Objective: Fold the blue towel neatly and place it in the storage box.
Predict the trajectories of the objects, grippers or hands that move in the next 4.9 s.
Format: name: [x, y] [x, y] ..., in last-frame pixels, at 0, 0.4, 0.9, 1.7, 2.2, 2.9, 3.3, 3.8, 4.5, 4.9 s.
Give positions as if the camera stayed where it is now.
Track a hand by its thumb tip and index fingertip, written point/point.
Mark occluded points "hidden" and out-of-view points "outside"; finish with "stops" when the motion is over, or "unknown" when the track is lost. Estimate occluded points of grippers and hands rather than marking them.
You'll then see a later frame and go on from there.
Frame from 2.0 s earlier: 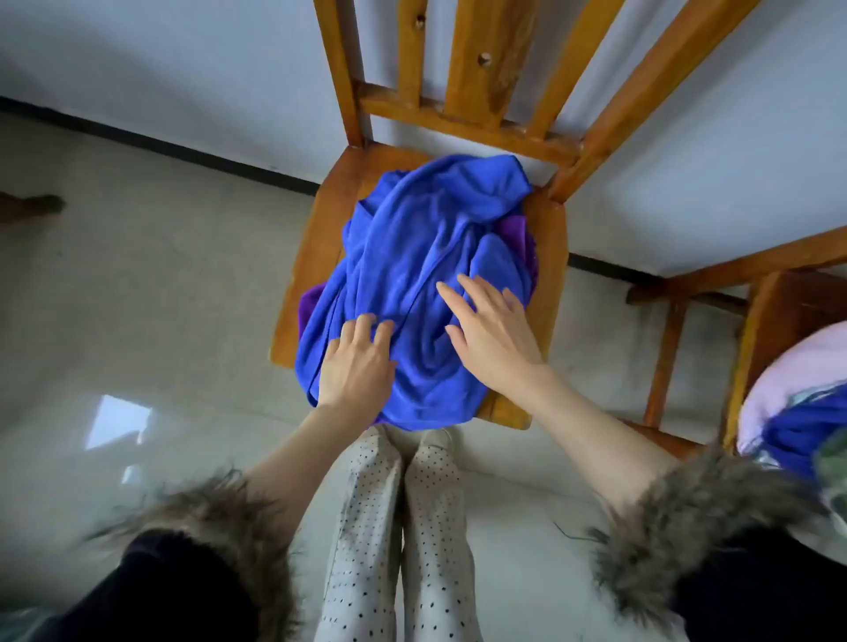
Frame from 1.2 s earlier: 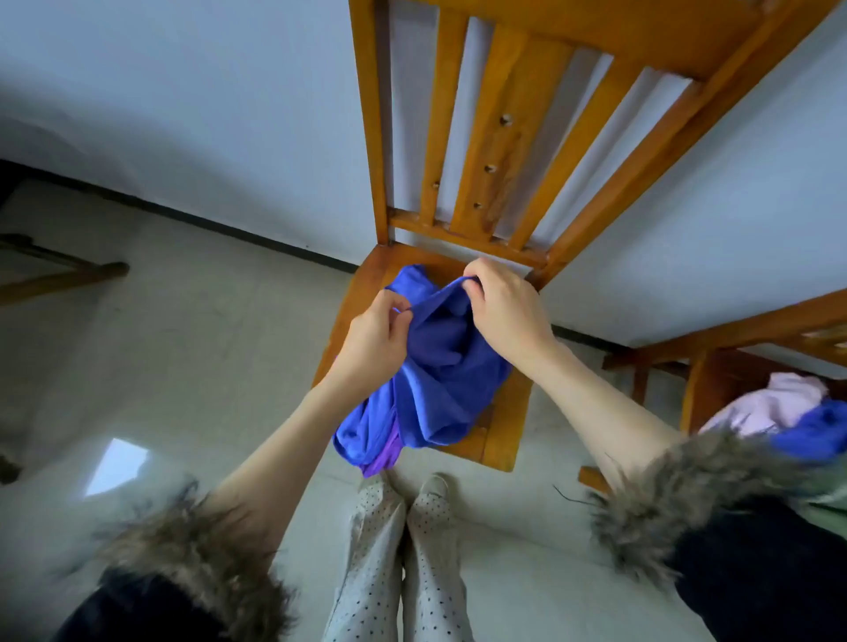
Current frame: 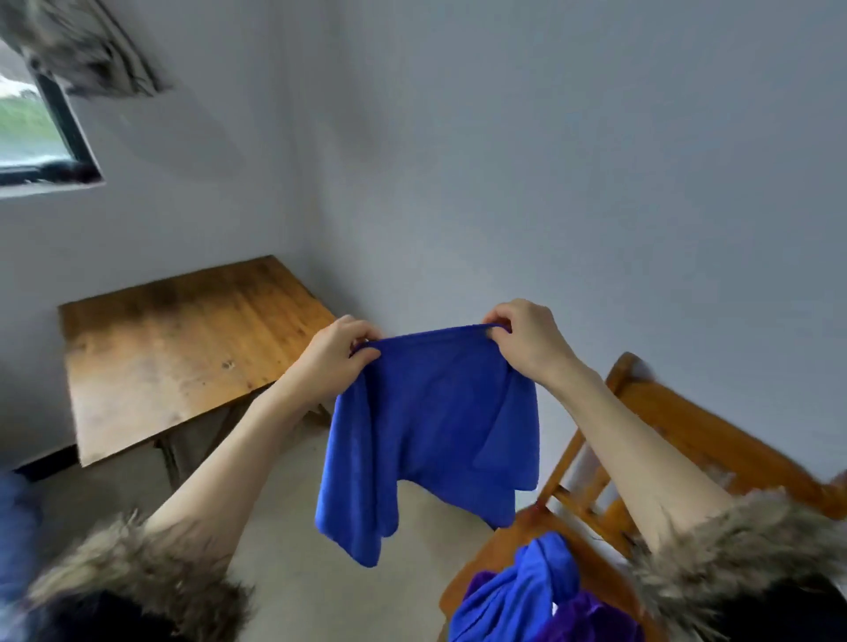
blue towel: [434, 413] [208, 404] [158, 346] [186, 321] [193, 331] [201, 352] [176, 355] [192, 360] [197, 351] [210, 336]
left hand: [375, 347]/[384, 345] [154, 345]/[159, 344] [55, 330]/[62, 330] [102, 315]/[100, 320] [116, 313]/[123, 314] [113, 370]/[107, 373] [61, 348]/[54, 342] [129, 355]/[117, 345] [225, 342]/[221, 331] [241, 330]/[238, 320]
right hand: [493, 326]/[479, 330] [309, 271]/[310, 276] [261, 269]/[255, 266] [248, 265]/[244, 270] [240, 274]/[237, 278] [176, 352]/[179, 337] [176, 353]/[180, 339] [192, 344]/[197, 330] [283, 316]/[282, 315] [291, 297]/[297, 293]

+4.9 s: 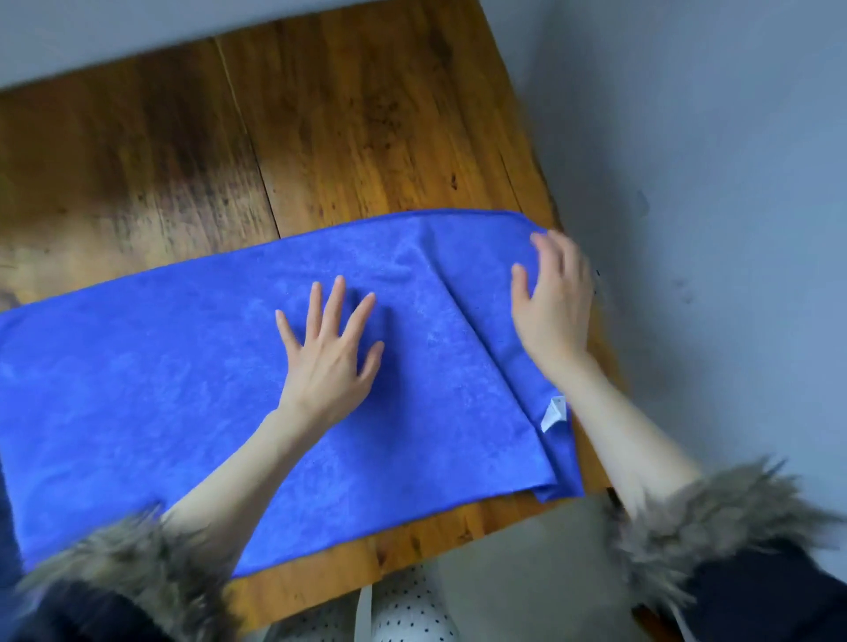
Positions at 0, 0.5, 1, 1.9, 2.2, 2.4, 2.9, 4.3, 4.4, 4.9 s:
blue towel: [298, 397] [310, 390] [323, 388] [382, 406] [446, 419] [458, 410] [347, 460] [301, 422] [309, 422] [304, 442]
left hand: [374, 344]/[367, 295] [443, 378]/[438, 314] [464, 396]/[474, 342] [534, 199]/[531, 195] [581, 114]/[575, 120] [580, 71]/[590, 64] [255, 122]/[282, 114] [242, 374]/[210, 349] [274, 375]/[256, 327] [290, 435]/[261, 411]
right hand: [523, 266]/[538, 238] [539, 320]/[547, 279] [530, 421]/[535, 385] [624, 385]/[632, 396] [748, 333]/[742, 338] [809, 300]/[803, 306] [596, 381]/[607, 407] [357, 462]/[369, 412] [358, 472]/[379, 442] [329, 297]/[301, 249]

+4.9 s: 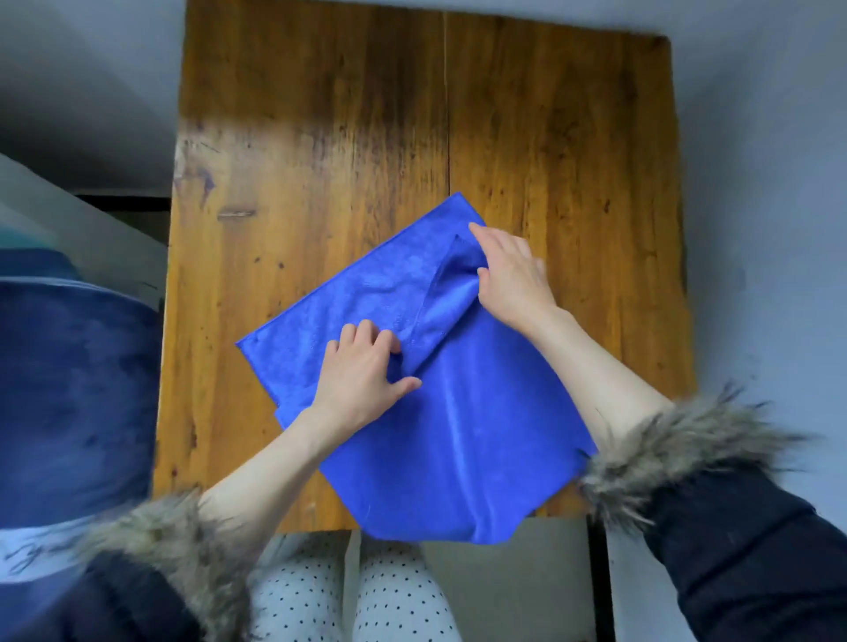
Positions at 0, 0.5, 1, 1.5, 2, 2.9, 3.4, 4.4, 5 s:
blue towel: [430, 384] [432, 379] [425, 379] [430, 377] [402, 232] outside hidden outside [348, 184]
left hand: [417, 374]/[393, 346] [350, 327]/[342, 325] [296, 344]/[282, 340] [295, 338]/[281, 341] [135, 99]/[155, 87] unknown
right hand: [489, 268]/[476, 220] [490, 205]/[486, 210] [445, 210]/[449, 214] [468, 192]/[475, 199] outside unknown

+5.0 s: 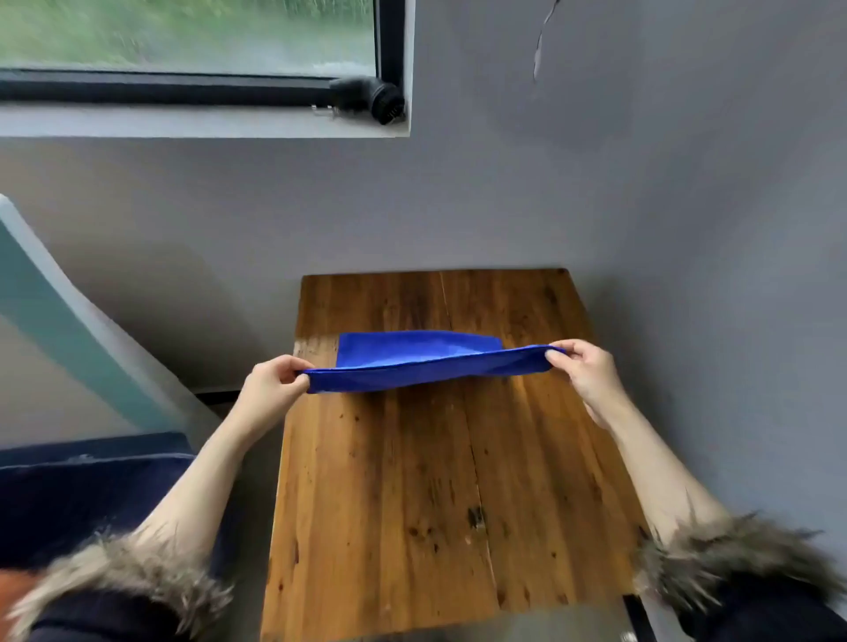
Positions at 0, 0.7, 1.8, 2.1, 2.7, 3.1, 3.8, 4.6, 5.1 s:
blue towel: [426, 364] [434, 474] [433, 462] [432, 466] [432, 466] [432, 466] [421, 446] [431, 422] [461, 427]
left hand: [303, 378]/[317, 372] [327, 437]/[334, 435] [365, 425]/[358, 406] [413, 483]/[414, 455] [377, 458]/[374, 429] [349, 473]/[340, 450] [331, 443]/[327, 447] [379, 395]/[388, 394] [484, 442]/[483, 443]
right hand: [548, 355]/[543, 347] [538, 446]/[534, 446] [502, 433]/[508, 417] [449, 494]/[458, 462] [491, 453]/[500, 426] [454, 467]/[466, 437] [399, 472]/[408, 440] [446, 460]/[453, 428] [501, 451]/[491, 455]

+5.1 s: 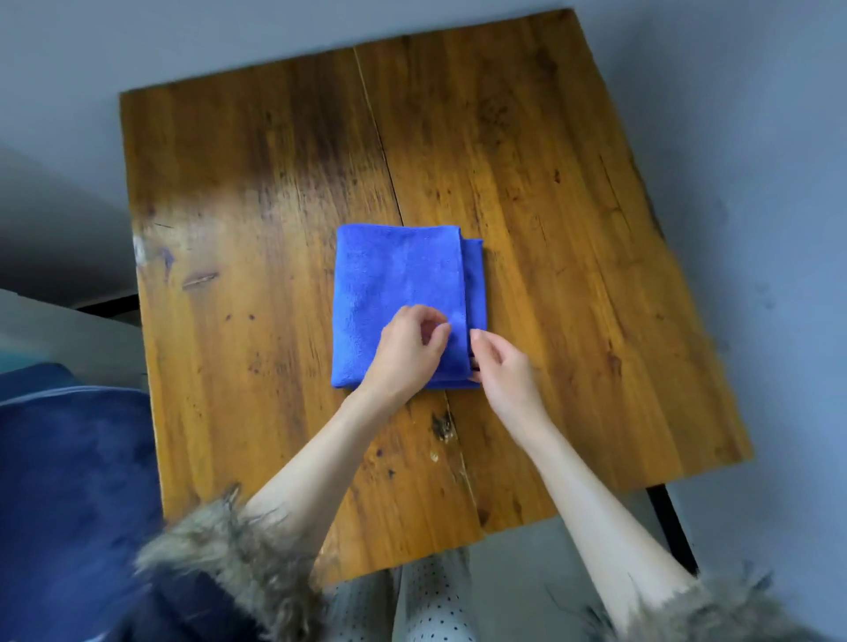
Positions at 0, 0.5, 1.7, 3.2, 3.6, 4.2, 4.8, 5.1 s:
blue towel: [408, 304] [411, 306] [419, 309] [420, 312] [421, 331] [216, 431] outside outside
left hand: [443, 323]/[444, 323] [383, 387]/[370, 326] [391, 284]/[398, 242] [354, 299]/[364, 294] [370, 325]/[363, 315] [70, 501]/[83, 472] outside outside
right hand: [472, 332]/[458, 338] [464, 308]/[470, 311] [435, 288]/[446, 247] [473, 296]/[469, 305] [471, 316]/[464, 314] [233, 396]/[240, 386] outside outside

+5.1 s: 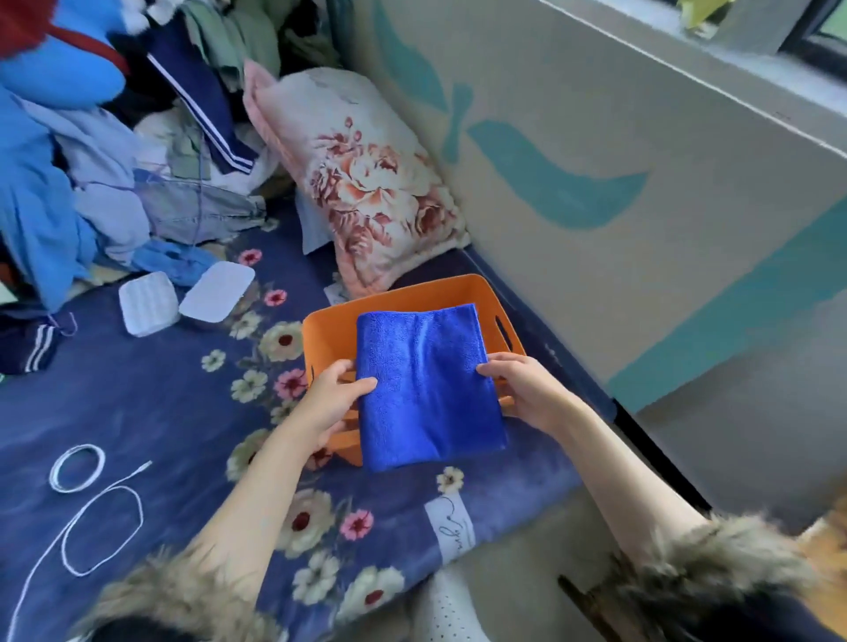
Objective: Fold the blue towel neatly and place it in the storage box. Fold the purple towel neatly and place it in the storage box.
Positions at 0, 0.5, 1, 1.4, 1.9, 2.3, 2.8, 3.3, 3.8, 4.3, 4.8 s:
blue towel: [427, 387] [393, 399] [378, 407] [376, 412] [376, 412] [376, 412] hidden hidden hidden hidden hidden
left hand: [377, 378]/[373, 365] [356, 386]/[349, 387] [348, 392]/[332, 374] [372, 425]/[361, 366] [370, 388]/[364, 362] [402, 303]/[404, 284] [713, 387]/[777, 319] unknown
right hand: [476, 370]/[470, 367] [415, 370]/[415, 364] [404, 384]/[403, 384] [397, 414]/[381, 370] [401, 375]/[398, 351] [453, 312]/[458, 281] outside unknown

